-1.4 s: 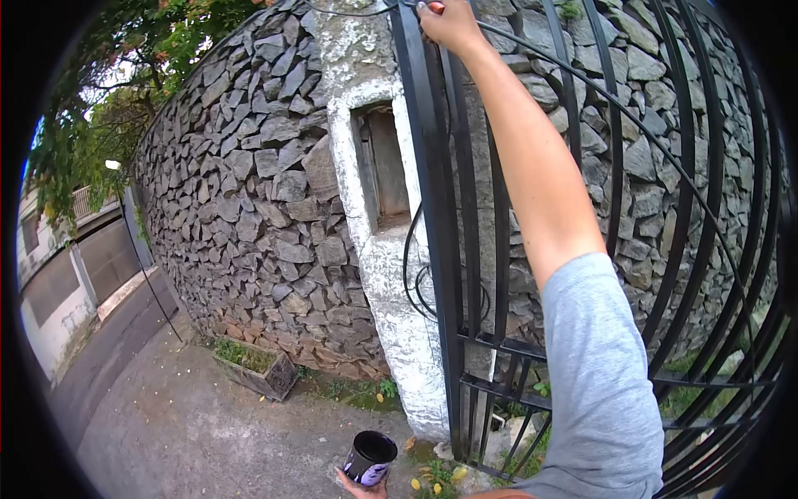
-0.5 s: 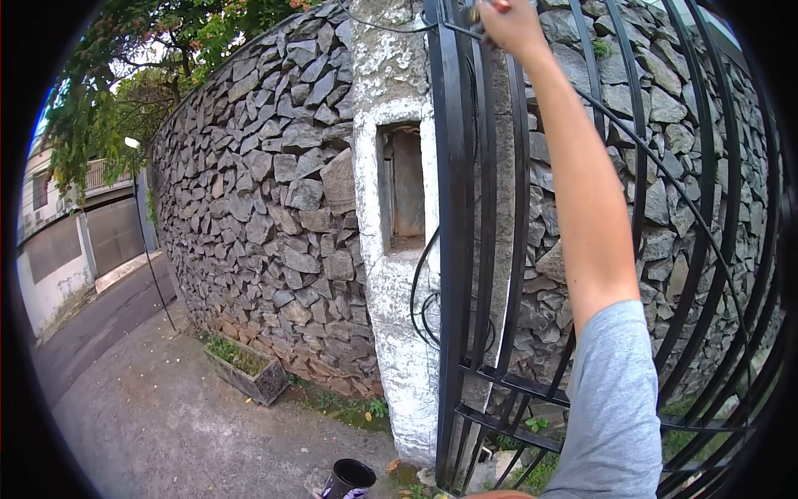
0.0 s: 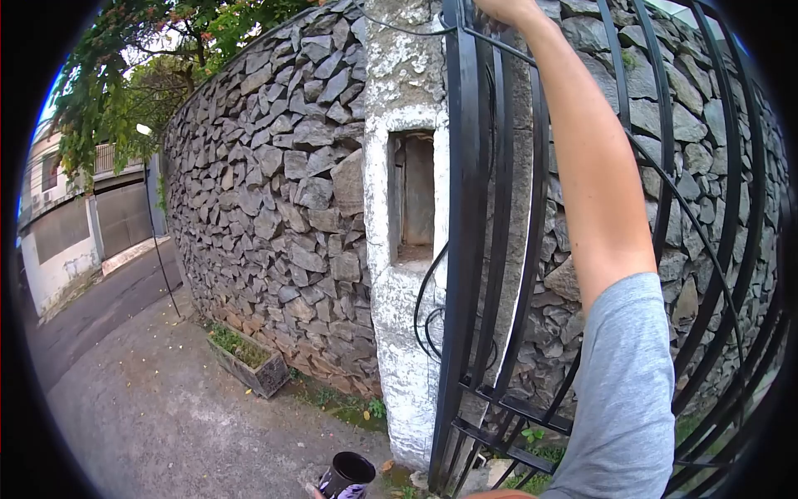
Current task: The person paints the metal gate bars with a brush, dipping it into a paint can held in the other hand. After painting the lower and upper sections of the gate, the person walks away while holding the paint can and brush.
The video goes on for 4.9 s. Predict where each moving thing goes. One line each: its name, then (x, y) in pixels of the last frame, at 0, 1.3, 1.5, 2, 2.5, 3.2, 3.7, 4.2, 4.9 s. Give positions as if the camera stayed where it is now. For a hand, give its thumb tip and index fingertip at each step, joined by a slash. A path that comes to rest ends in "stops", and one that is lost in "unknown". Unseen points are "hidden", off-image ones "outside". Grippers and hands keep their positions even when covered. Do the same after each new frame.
black paint can with purple label: (347, 478) (347, 472) (346, 472) (337, 479) (341, 483) (334, 493) outside outside hidden
paintbrush with orange-tipped handle: hidden (504, 1) outside (498, 10) (494, 17) (481, 58) (489, 108) outside hidden
left hand: (303, 485)/(328, 471) (307, 478)/(331, 467) (306, 480)/(330, 468) (294, 487)/(324, 471) (296, 486)/(321, 472) (292, 493)/(320, 479) outside/(330, 495) outside unknown
right hand: outside/(483, 1) outside outside (488, 5)/(501, 19) (499, 9)/(503, 26) (474, 60)/(480, 61) (488, 113)/(485, 103) outside unknown

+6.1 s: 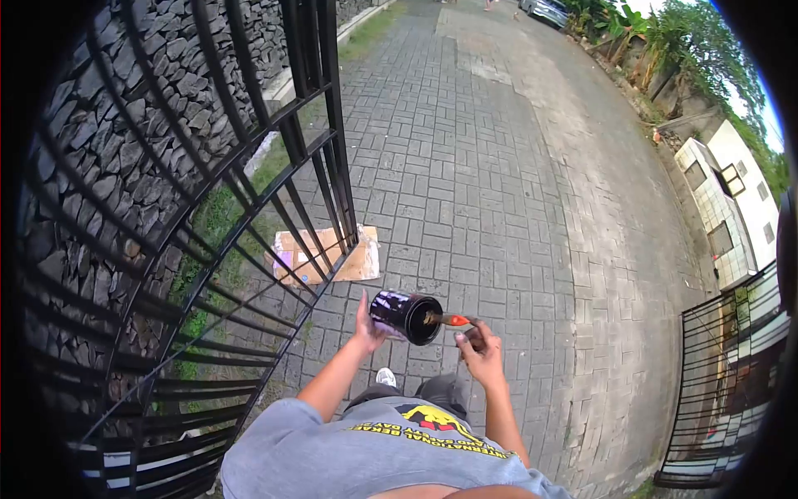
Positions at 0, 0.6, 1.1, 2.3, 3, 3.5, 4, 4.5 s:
black paint can with purple label: (405, 317) (412, 167) (379, 98) (263, 109) (209, 150) (160, 200) (136, 241) (125, 315)
paintbrush with orange-tipped handle: (449, 319) (442, 134) (397, 73) (261, 78) (195, 123) (147, 176) (121, 218) (106, 295)
left hand: (361, 290)/(398, 296) (373, 163)/(398, 162) (350, 99)/(369, 99) (259, 116)/(255, 115) (208, 157)/(203, 161) (159, 205)/(157, 213) (135, 249)/(133, 259) (128, 330)/(124, 330)
right hand: (455, 339)/(464, 323) (447, 132)/(443, 131) (397, 74)/(394, 73) (264, 75)/(260, 77) (197, 121)/(195, 126) (149, 174)/(147, 180) (120, 217)/(124, 218) (100, 292)/(105, 290)

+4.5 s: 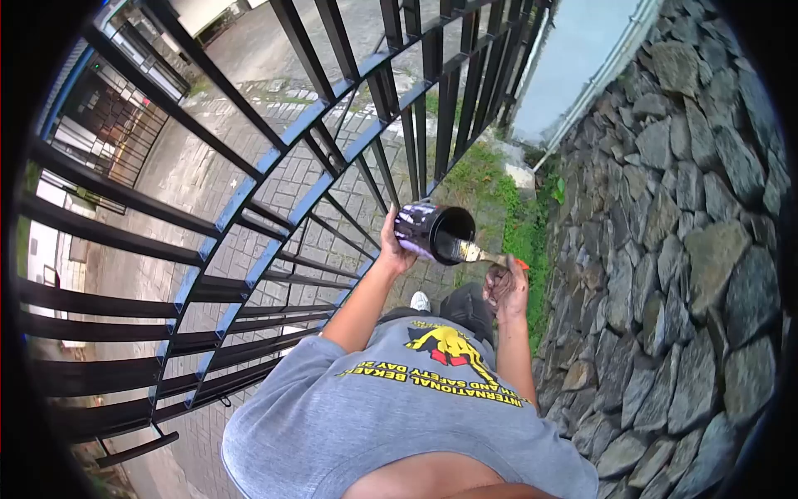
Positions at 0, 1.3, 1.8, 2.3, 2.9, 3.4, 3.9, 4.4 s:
black paint can with purple label: (433, 233) (377, 227) (373, 228) (367, 239) (373, 228) (366, 238) stops
paintbrush with orange-tipped handle: (486, 256) (437, 105) (403, 142) (428, 111) (426, 117) (415, 124) (405, 131) (408, 131)
left hand: (391, 205)/(428, 208) (345, 241)/(360, 231) (337, 243)/(356, 230) (333, 254)/(350, 241) (337, 240)/(355, 229) (332, 251)/(349, 240) stops
right hand: (508, 257)/(496, 267) (453, 113)/(445, 116) (421, 136)/(414, 142) (440, 117)/(433, 120) (435, 120)/(428, 124) (427, 129)/(421, 131) (417, 135)/(412, 143) (428, 130)/(420, 136)

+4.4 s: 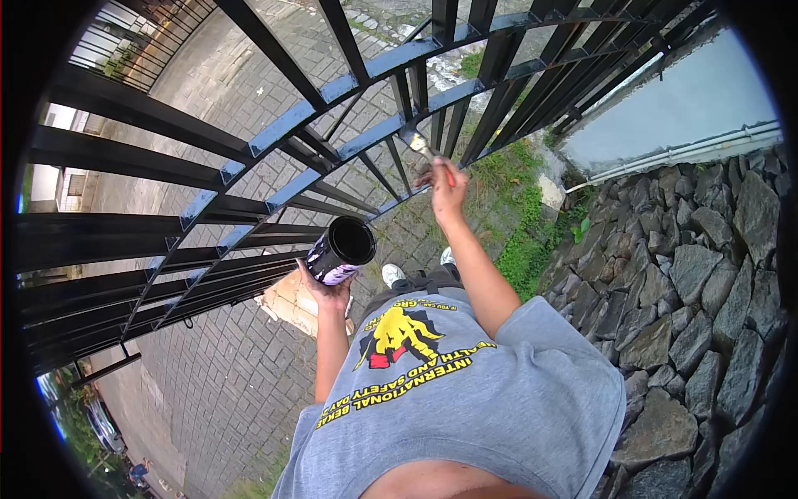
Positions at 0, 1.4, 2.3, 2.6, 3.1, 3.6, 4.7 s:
black paint can with purple label: (339, 251) (296, 364) (237, 441) (191, 433) (141, 392) (110, 348) (82, 292)
paintbrush with orange-tipped handle: (425, 150) (281, 343) (234, 435) (185, 425) (136, 384) (105, 340) (79, 285)
left hand: (298, 260)/(323, 244) (282, 392)/(286, 362) (244, 464)/(235, 442) (199, 455)/(193, 435) (153, 403)/(153, 386) (116, 361)/(120, 353) (84, 309)/(88, 305)
right hand: (449, 159)/(438, 161) (295, 367)/(256, 330) (251, 441)/(219, 426) (200, 439)/(184, 422) (150, 402)/(134, 378) (113, 358)/(107, 337) (83, 298)/(82, 287)

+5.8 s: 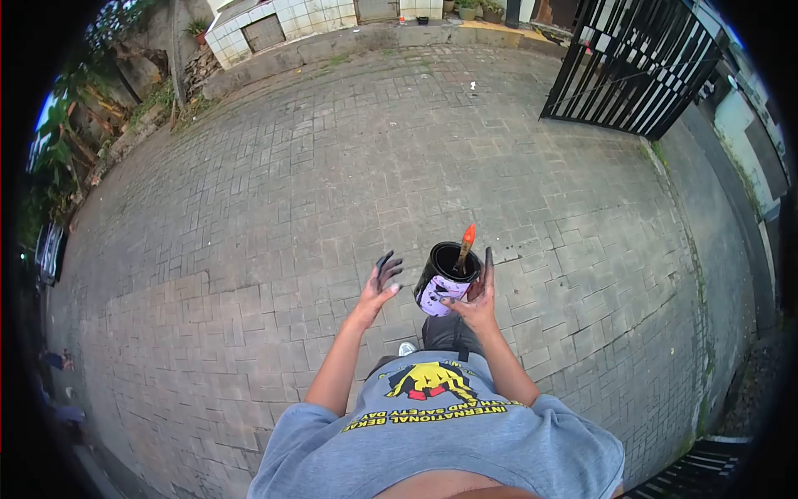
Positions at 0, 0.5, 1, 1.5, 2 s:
black paint can with purple label: (446, 278) (390, 90) (361, 38) (377, 10) outside
paintbrush with orange-tipped handle: (465, 247) (396, 73) (362, 30) (380, 5) outside
left hand: (397, 287)/(390, 253) (389, 105)/(364, 83) (360, 42)/(348, 38) (375, 11)/(370, 8) (381, 0)/outside
right hand: (442, 301)/(489, 250) (390, 102)/(419, 75) (362, 39)/(383, 28) (379, 13)/(393, 4) outside

